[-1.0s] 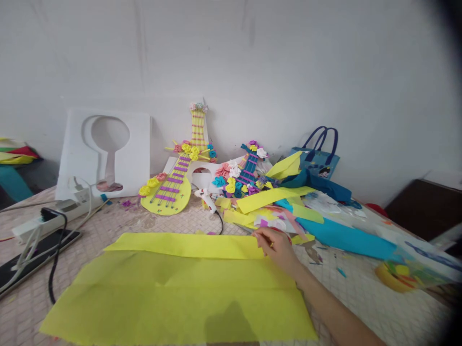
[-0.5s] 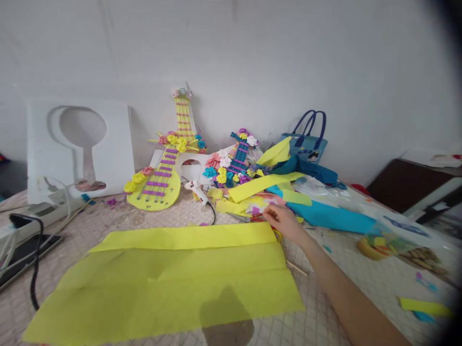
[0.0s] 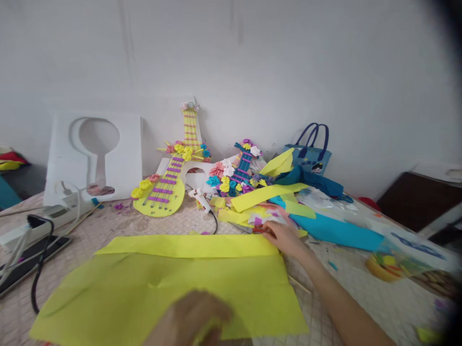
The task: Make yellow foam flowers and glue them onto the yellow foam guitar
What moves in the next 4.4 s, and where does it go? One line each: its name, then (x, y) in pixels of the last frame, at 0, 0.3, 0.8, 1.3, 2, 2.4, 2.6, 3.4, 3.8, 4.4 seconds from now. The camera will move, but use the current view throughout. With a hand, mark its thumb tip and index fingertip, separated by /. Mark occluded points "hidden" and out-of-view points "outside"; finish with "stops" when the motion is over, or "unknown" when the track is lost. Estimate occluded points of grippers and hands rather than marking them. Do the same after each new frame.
large yellow sheet with folded edge: (177, 284) (178, 283) (178, 284) (173, 282) (163, 270) (157, 277) (165, 270) (157, 289) (157, 291) (156, 294)
red and yellow scissors: hidden hidden hidden (276, 245) (266, 238) (275, 221) (272, 225) (271, 239) stops
thin wooden stick: (299, 284) (299, 284) (299, 284) (299, 284) (299, 284) (299, 284) (299, 284) (299, 284) (269, 239) (228, 217)
left hand: (210, 304)/(219, 294) (202, 249)/(208, 240) (203, 246)/(208, 237) (196, 239)/(201, 235) (214, 311)/(227, 270) (220, 294)/(224, 290) (226, 299)/(228, 300) (220, 313)/(216, 322) (218, 321)/(215, 327) (220, 331)/(219, 335)
right hand: (266, 233)/(265, 233) (265, 232)/(264, 233) (266, 227)/(266, 234) (266, 227)/(267, 234) (265, 239)/(266, 233) (279, 226)/(282, 220) (275, 231)/(277, 222) (277, 250)/(279, 252) (280, 252)/(282, 255) (240, 221)/(238, 220)

